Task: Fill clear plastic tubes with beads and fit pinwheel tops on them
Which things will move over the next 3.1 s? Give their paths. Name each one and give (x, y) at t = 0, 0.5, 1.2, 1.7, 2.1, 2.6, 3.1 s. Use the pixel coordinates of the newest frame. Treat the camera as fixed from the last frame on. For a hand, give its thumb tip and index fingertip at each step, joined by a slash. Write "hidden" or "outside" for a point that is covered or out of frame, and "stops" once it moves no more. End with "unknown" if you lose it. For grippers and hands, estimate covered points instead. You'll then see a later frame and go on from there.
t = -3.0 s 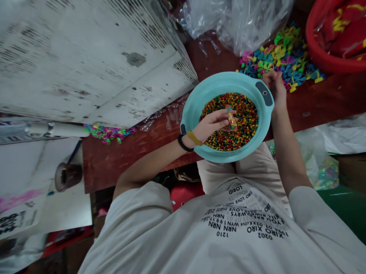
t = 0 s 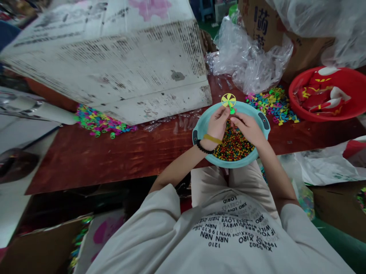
clear plastic tube: (233, 123) (239, 129) (218, 134) (208, 143) (203, 143) (187, 153) (172, 174)
yellow pinwheel top with green cap: (229, 101) (226, 100) (195, 111) (185, 118) (177, 120) (166, 127) (151, 157)
left hand: (231, 104)/(231, 109) (231, 109)/(233, 116) (202, 115)/(211, 117) (186, 130)/(200, 132) (182, 127)/(193, 127) (165, 141)/(184, 140) (143, 175)/(169, 170)
right hand: (230, 117)/(233, 126) (232, 115)/(229, 125) (215, 139)/(216, 131) (214, 139)/(212, 157) (200, 146)/(202, 140) (190, 153)/(194, 162) (173, 185)/(180, 176)

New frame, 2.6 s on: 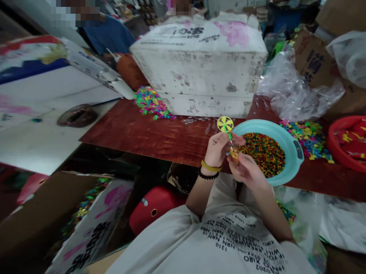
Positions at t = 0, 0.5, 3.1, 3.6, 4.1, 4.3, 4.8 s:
teal basin of beads: (264, 152) (264, 152) (256, 148) stops
clear plastic tube: (233, 151) (216, 164) hidden hidden hidden hidden hidden
yellow pinwheel top with green cap: (225, 125) (205, 144) hidden hidden hidden hidden hidden
left hand: (228, 135)/(232, 140) (204, 156)/(214, 160) (237, 119)/(244, 120) (251, 163)/(251, 166) (270, 144)/(270, 142) (256, 142)/(256, 143) unknown
right hand: (238, 153)/(232, 161) (215, 173)/(217, 169) (299, 129)/(295, 137) (287, 139)/(288, 142) stops

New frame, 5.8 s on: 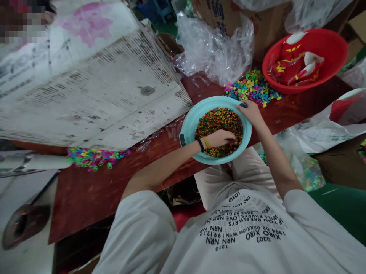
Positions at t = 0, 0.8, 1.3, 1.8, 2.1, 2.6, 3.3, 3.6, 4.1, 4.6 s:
clear plastic tube: hidden hidden (227, 136) (211, 123) (213, 122) (215, 123) (218, 125) (213, 126) (216, 126) (220, 127)
blue pinwheel top with yellow cap: hidden (259, 100) (255, 102) (230, 106) (225, 102) (226, 106) (221, 106) (228, 100) (228, 108) (223, 111)
left hand: (230, 142)/(235, 143) (218, 134)/(219, 137) (224, 136)/(229, 134) (213, 123)/(215, 119) (212, 120)/(215, 116) (225, 143)/(230, 144) (217, 122)/(220, 115) (212, 123)/(215, 125) (226, 147)/(230, 148) (220, 130)/(223, 126)
right hand: (235, 104)/(238, 107) (262, 105)/(260, 105) (250, 107)/(251, 109) (226, 111)/(231, 116) (220, 108)/(226, 113) (222, 110)/(228, 114) (217, 111)/(223, 115) (225, 106)/(228, 110) (226, 113)/(228, 115) (221, 115)/(224, 118)

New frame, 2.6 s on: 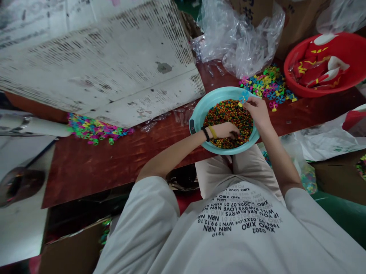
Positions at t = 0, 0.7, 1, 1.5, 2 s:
left hand: (233, 135)/(238, 137) (231, 112)/(235, 106) (224, 113)/(226, 116) (232, 140)/(236, 141) (232, 121)/(235, 118)

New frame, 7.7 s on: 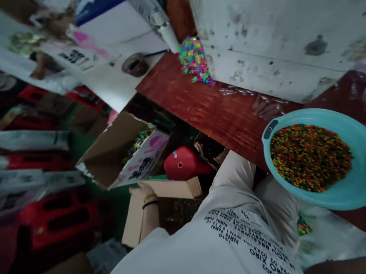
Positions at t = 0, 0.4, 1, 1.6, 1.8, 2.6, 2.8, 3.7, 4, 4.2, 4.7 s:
teal basin of beads: (319, 158) (319, 158) (326, 157) (345, 163) (332, 160) (334, 153) (333, 153) (332, 154) (334, 154) (336, 154) (331, 153)
clear plastic tube: hidden hidden (227, 88) (306, 133) (278, 118) hidden hidden hidden hidden (320, 163) hidden

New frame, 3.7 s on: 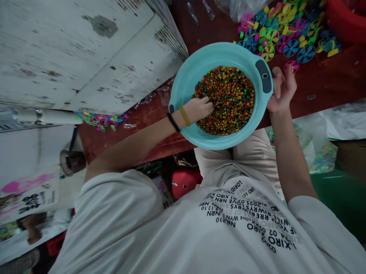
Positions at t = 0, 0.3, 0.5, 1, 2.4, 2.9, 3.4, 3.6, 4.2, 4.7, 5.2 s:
clear plastic tube: hidden hidden (234, 104) hidden (227, 86) (230, 99) (233, 115) (221, 97) (224, 104) (226, 111) (228, 118)
left hand: (213, 108)/(208, 115) (223, 130)/(227, 130) (224, 106)/(227, 104) (229, 115)/(225, 121) (222, 89)/(227, 89) (233, 117)/(233, 122) (233, 122)/(237, 118) (226, 105)/(229, 89) (206, 100)/(213, 99) (216, 125)/(219, 127) (227, 126)/(230, 117)
right hand: (294, 59)/(272, 78) (290, 58)/(271, 76) (290, 58)/(271, 76) (286, 64)/(274, 81) unknown

